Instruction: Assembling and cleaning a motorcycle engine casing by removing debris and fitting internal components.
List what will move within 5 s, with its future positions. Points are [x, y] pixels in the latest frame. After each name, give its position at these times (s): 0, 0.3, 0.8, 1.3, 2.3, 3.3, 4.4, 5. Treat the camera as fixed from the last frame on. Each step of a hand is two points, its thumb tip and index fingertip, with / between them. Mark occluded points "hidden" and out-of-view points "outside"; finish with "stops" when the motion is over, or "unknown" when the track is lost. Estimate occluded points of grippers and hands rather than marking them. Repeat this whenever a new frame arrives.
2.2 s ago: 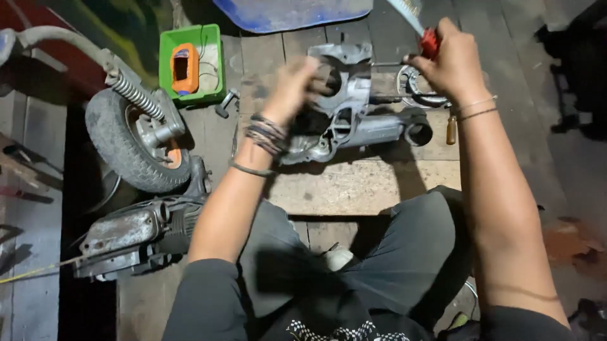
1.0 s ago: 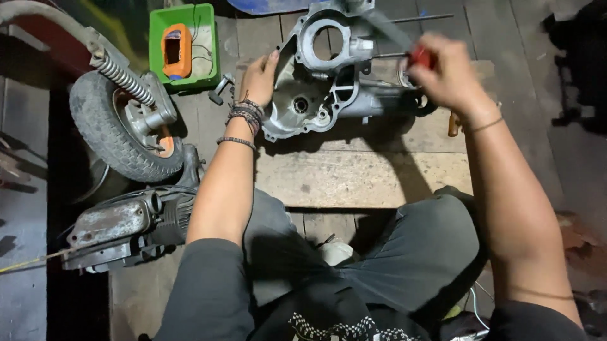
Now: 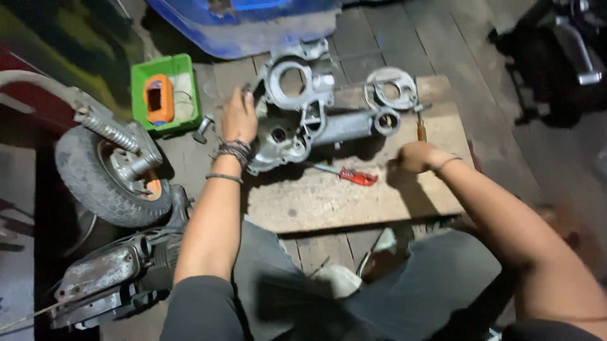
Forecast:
silver engine casing: [299, 114] [296, 114] [299, 111] [298, 114] [288, 111] [293, 112] [292, 98] [291, 104]
small dark piece of sandpaper: hidden hidden [427, 108] [451, 61] [287, 56] [283, 83] [347, 40] [341, 41]
left hand: [249, 94]/[239, 89] [251, 90]/[242, 88] [255, 90]/[246, 88] [255, 93]/[250, 89] [259, 86]/[254, 69] [278, 95]/[252, 65] [252, 114]/[231, 104] [240, 142]/[237, 136]
right hand: [398, 168]/[399, 166] [423, 115]/[425, 116] [430, 112]/[429, 108] [446, 63]/[453, 67] [286, 60]/[286, 54] [281, 85]/[282, 82] [345, 39]/[344, 34] [343, 43]/[340, 35]

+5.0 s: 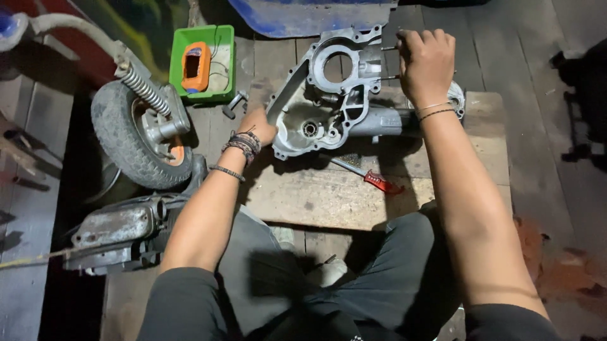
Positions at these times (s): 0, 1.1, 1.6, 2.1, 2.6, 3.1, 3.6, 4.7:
silver engine casing: [332, 98] [332, 116] [331, 126] [331, 126] [335, 127] [338, 130] [337, 126] [339, 119]
red-handled wire brush: [366, 175] [366, 175] [366, 175] [366, 175] [366, 175] [366, 175] [343, 209] [360, 197]
small dark piece of sandpaper: [400, 40] [407, 62] [398, 62] [413, 54] [430, 45] hidden hidden hidden
left hand: [272, 127]/[270, 120] [279, 146]/[273, 116] [281, 160]/[279, 142] [306, 110]/[280, 96] [309, 107]/[288, 111] [311, 109]/[289, 118] [312, 104]/[290, 111] [314, 101]/[287, 90]
right hand: [402, 42]/[401, 33] [411, 66]/[409, 63] [398, 63]/[400, 63] unknown

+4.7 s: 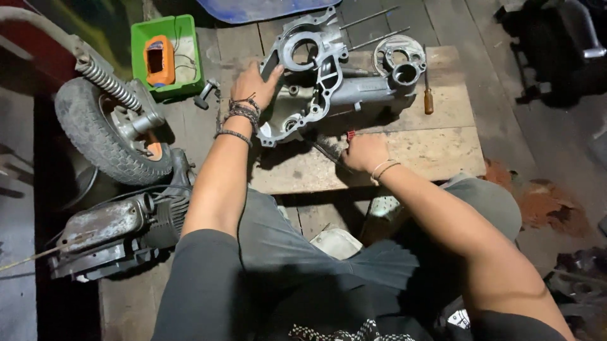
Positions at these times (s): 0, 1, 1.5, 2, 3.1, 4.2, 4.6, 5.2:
silver engine casing: [308, 83] [304, 84] [289, 91] [302, 95] [297, 106] [289, 104] [286, 106] [283, 104]
red-handled wire brush: [340, 152] [343, 147] [354, 145] [360, 142] [348, 145] stops
small dark piece of sandpaper: hidden hidden hidden hidden outside [292, 61] [283, 66] [285, 65]
left hand: [282, 66]/[255, 62] [261, 64]/[252, 71] [243, 75]/[234, 77] [258, 75]/[243, 75] [259, 76]/[253, 84] [265, 66]/[260, 75] stops
right hand: [339, 151]/[360, 159] [363, 159]/[366, 161] [376, 149]/[379, 151] [390, 141]/[393, 147] outside [297, 55]/[297, 51] [281, 67]/[283, 65] [286, 71]/[286, 70]

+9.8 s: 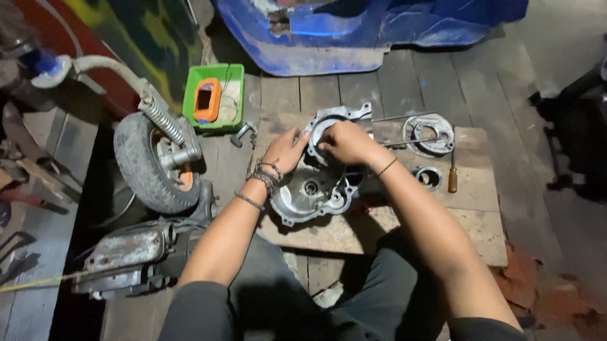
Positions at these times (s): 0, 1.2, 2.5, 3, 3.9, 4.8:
small dark piece of sandpaper: [324, 140] [329, 142] [345, 144] [348, 138] [372, 126] [369, 119]
left hand: [309, 132]/[303, 141] [309, 132]/[303, 140] [317, 138]/[304, 123] [314, 134]/[303, 127] [316, 136]/[303, 130] [315, 137]/[304, 139]
right hand: [320, 144]/[325, 144] [327, 149]/[333, 145] [352, 154]/[355, 145] [351, 149]/[349, 136] [369, 138]/[378, 131] [363, 127]/[373, 123]

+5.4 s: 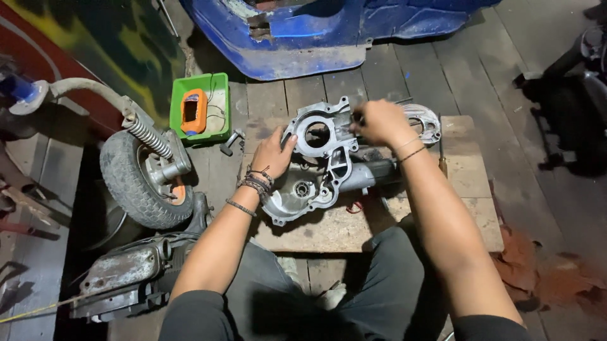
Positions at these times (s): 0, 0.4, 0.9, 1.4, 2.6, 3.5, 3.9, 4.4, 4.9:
small dark piece of sandpaper: [358, 117] [369, 107] [360, 115] [374, 112] [363, 115] [357, 115] [359, 114] [356, 105] [350, 117]
right hand: [353, 124]/[360, 120] [364, 121]/[371, 112] [356, 124]/[363, 119] [366, 123]/[375, 117] [355, 125]/[369, 119] [349, 123]/[356, 115] [349, 129]/[353, 126] [350, 119]/[357, 108] [346, 126]/[351, 116]

